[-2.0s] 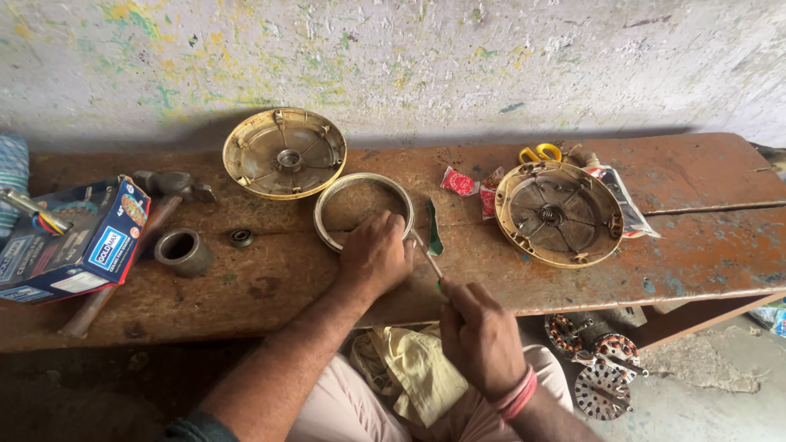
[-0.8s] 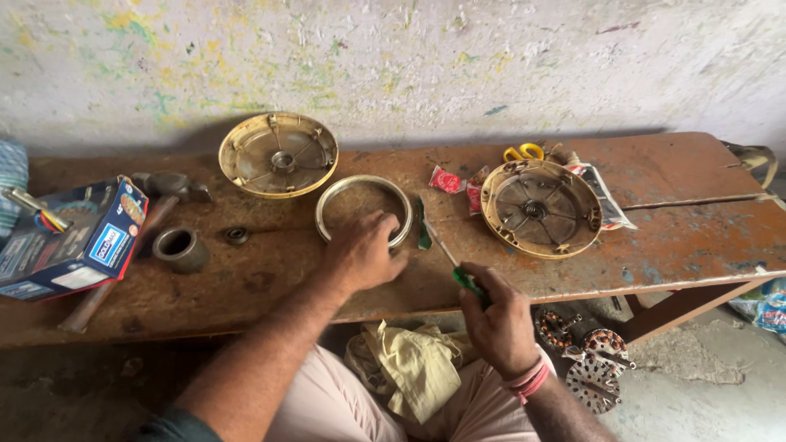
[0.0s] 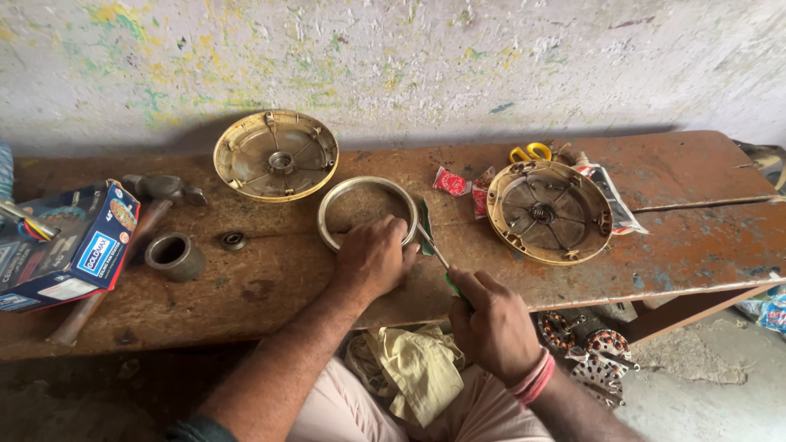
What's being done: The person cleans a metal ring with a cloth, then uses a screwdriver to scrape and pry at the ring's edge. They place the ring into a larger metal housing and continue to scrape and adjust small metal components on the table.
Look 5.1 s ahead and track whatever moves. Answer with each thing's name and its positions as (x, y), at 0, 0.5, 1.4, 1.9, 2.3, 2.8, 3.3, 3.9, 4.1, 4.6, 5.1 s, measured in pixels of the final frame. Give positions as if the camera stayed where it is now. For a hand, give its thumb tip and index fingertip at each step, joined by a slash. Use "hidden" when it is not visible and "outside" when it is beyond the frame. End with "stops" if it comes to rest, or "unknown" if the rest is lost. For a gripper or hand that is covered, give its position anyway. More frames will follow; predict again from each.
green-handled screwdriver: (448, 273) (450, 283) (449, 284) (453, 273) (443, 235) (443, 266) (437, 235) (441, 250) (443, 254) (453, 259) (452, 253)
left hand: (416, 246)/(398, 239) (414, 245)/(400, 236) (407, 257)/(392, 245) (407, 257)/(389, 245) (402, 261)/(386, 250) (414, 245)/(395, 235) (395, 259)/(384, 248) (398, 278)/(371, 257) (413, 259)/(383, 244) (405, 261)/(396, 247) (399, 262)/(391, 252)
right hand: (464, 294)/(452, 270) (458, 310)/(451, 284) (455, 310)/(453, 288) (461, 297)/(453, 275) (449, 251)/(446, 231) (453, 288)/(449, 269) (444, 253)/(439, 239) (451, 271)/(446, 249) (454, 275)/(449, 255) (456, 273)/(453, 256) (461, 273)/(458, 258)

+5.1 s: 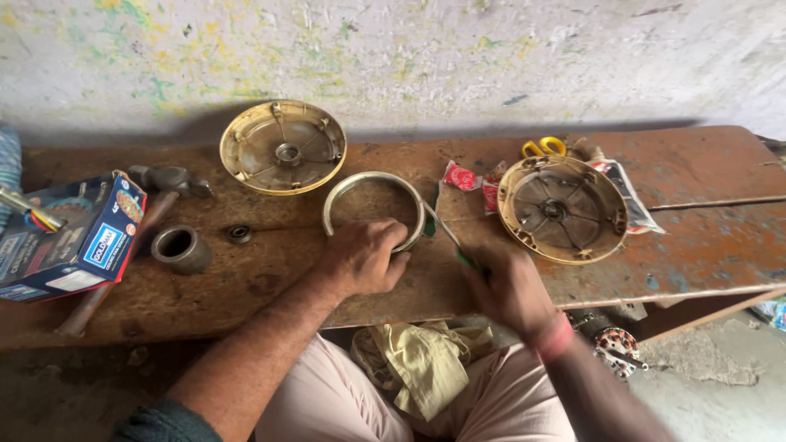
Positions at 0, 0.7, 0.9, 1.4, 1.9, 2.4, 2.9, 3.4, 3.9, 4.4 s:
silver metal ring: (373, 212) (372, 213) (380, 214) (358, 205) (382, 203) (414, 249) (446, 314) (445, 248) (385, 298) (439, 225)
green-handled screwdriver: (458, 247) (488, 250) (504, 267) (525, 277) stops
pale yellow cloth: (418, 366) (418, 366) (418, 366) (418, 366) (447, 375) (479, 345) (489, 301) (485, 314) (469, 312) (441, 352)
left hand: (404, 255)/(396, 245) (409, 255)/(395, 240) (412, 258)/(391, 245) (344, 161)/(350, 189) (405, 235)/(392, 239) (464, 322)/(452, 294) (465, 349)/(464, 314) (436, 321)/(424, 312) (365, 250)/(402, 267) (376, 266)/(391, 212)
right hand: (467, 267)/(464, 252) (488, 250)/(486, 229) (498, 273)/(502, 243) (433, 377)/(446, 333) (484, 351)/(481, 345) (438, 338)/(483, 285) (511, 283)/(501, 226) (479, 229)/(466, 195) (464, 233)/(482, 195) (446, 256)/(445, 228)

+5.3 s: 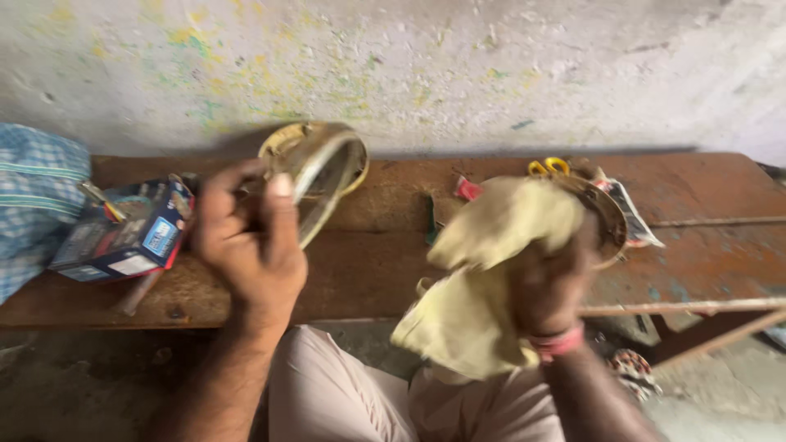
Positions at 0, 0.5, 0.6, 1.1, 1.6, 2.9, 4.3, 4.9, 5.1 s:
silver metal ring: (317, 187) (272, 194) (277, 198) (274, 213) (237, 248) (331, 232) (392, 247) stops
green-handled screwdriver: (505, 253) (505, 253) (505, 253) (505, 253) (505, 253) (505, 253) (537, 263) (486, 232) (498, 227)
pale yellow cloth: (489, 270) (381, 291) (409, 285) (423, 263) (479, 249) (581, 300) (437, 360) stops
left hand: (279, 186)/(263, 173) (209, 188)/(201, 180) (214, 192)/(205, 186) (210, 198)/(206, 195) (168, 232)/(166, 232) (325, 207)/(315, 198) (432, 292)/(421, 275) (427, 244)/(428, 238) (431, 240)/(423, 238)
right hand: (460, 257)/(461, 216) (355, 266)/(345, 241) (386, 233)/(381, 210) (343, 293)/(333, 256) (438, 206)/(444, 184) (678, 291)/(681, 270) (557, 269)/(557, 264) (532, 232)/(533, 206) (465, 236)/(456, 221)

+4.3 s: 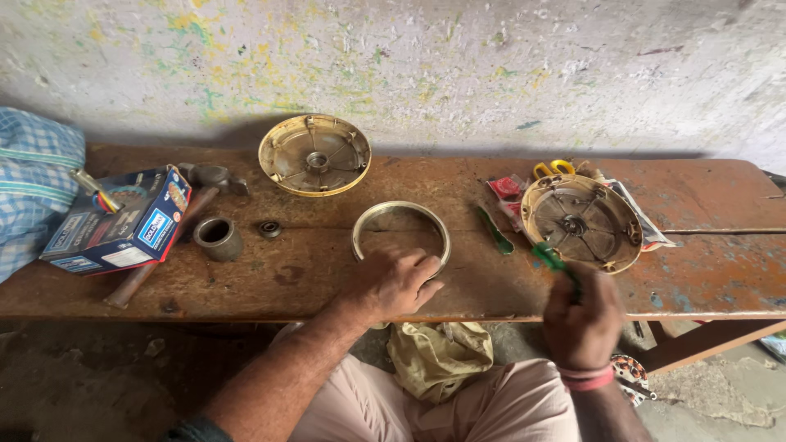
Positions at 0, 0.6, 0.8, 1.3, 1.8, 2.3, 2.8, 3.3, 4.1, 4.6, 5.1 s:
silver metal ring: (400, 242) (400, 244) (401, 245) (401, 244) (397, 197) (405, 189) (425, 182) (425, 174) stops
green-handled screwdriver: (555, 264) (508, 230) (517, 226) (494, 203) (497, 196) (475, 209) (463, 215) (467, 209) (459, 200) (455, 205) (456, 207)
left hand: (439, 290)/(429, 272) (437, 241)/(438, 235) (441, 237)/(433, 234) (369, 244)/(344, 240) (429, 168)/(412, 151) (399, 162)/(402, 180) (413, 168)/(401, 184) (408, 178)/(414, 191) (408, 173)/(406, 195) stops
right hand: (568, 271)/(568, 266) (548, 232)/(550, 206) (478, 234)/(469, 218) (461, 192)/(462, 187) (463, 199)/(461, 196) (440, 218)/(440, 211) (436, 224)/(436, 214) (434, 215)/(433, 205) (427, 217)/(431, 210) stops

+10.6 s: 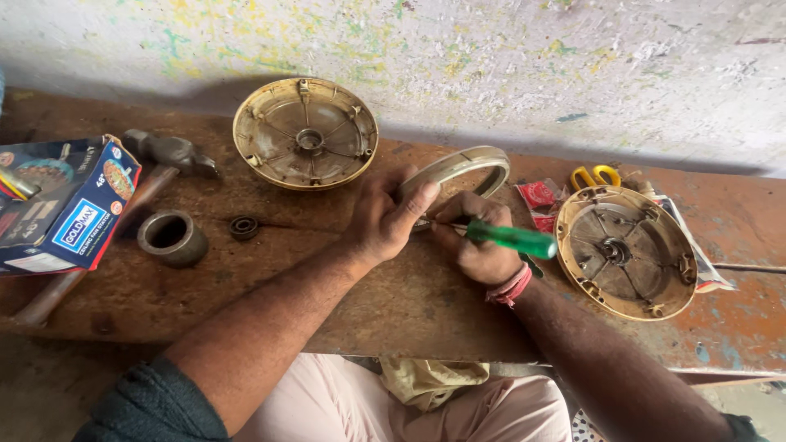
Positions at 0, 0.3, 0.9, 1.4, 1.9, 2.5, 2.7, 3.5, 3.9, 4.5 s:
silver metal ring: (453, 189) (453, 187) (455, 187) (467, 191) (464, 185) (466, 183) (468, 180) (448, 182) stops
green-handled screwdriver: (494, 235) (496, 236) (513, 221) (515, 228) (510, 235) (514, 181) (559, 165) (506, 287) (506, 287) hidden
dark green sandpaper strip: (533, 266) (533, 266) (533, 266) (533, 266) (533, 266) (533, 266) (533, 266) (533, 266) (505, 235) hidden
left hand: (436, 188)/(415, 210) (433, 188)/(419, 208) (429, 186)/(420, 205) (436, 186)/(423, 212) (433, 181)/(418, 215) (430, 177)/(426, 206) (427, 172)/(426, 202) (427, 168)/(426, 198) (413, 164)/(430, 185) (408, 156)/(413, 194)
right hand: (441, 231)/(447, 225) (440, 232)/(447, 226) (451, 222)/(456, 217) (456, 227)/(460, 218) (451, 226)/(456, 220) (466, 221)/(468, 215) (530, 190)/(531, 171) (520, 270)/(523, 263) (522, 240)/(525, 227) (451, 220)/(436, 210)

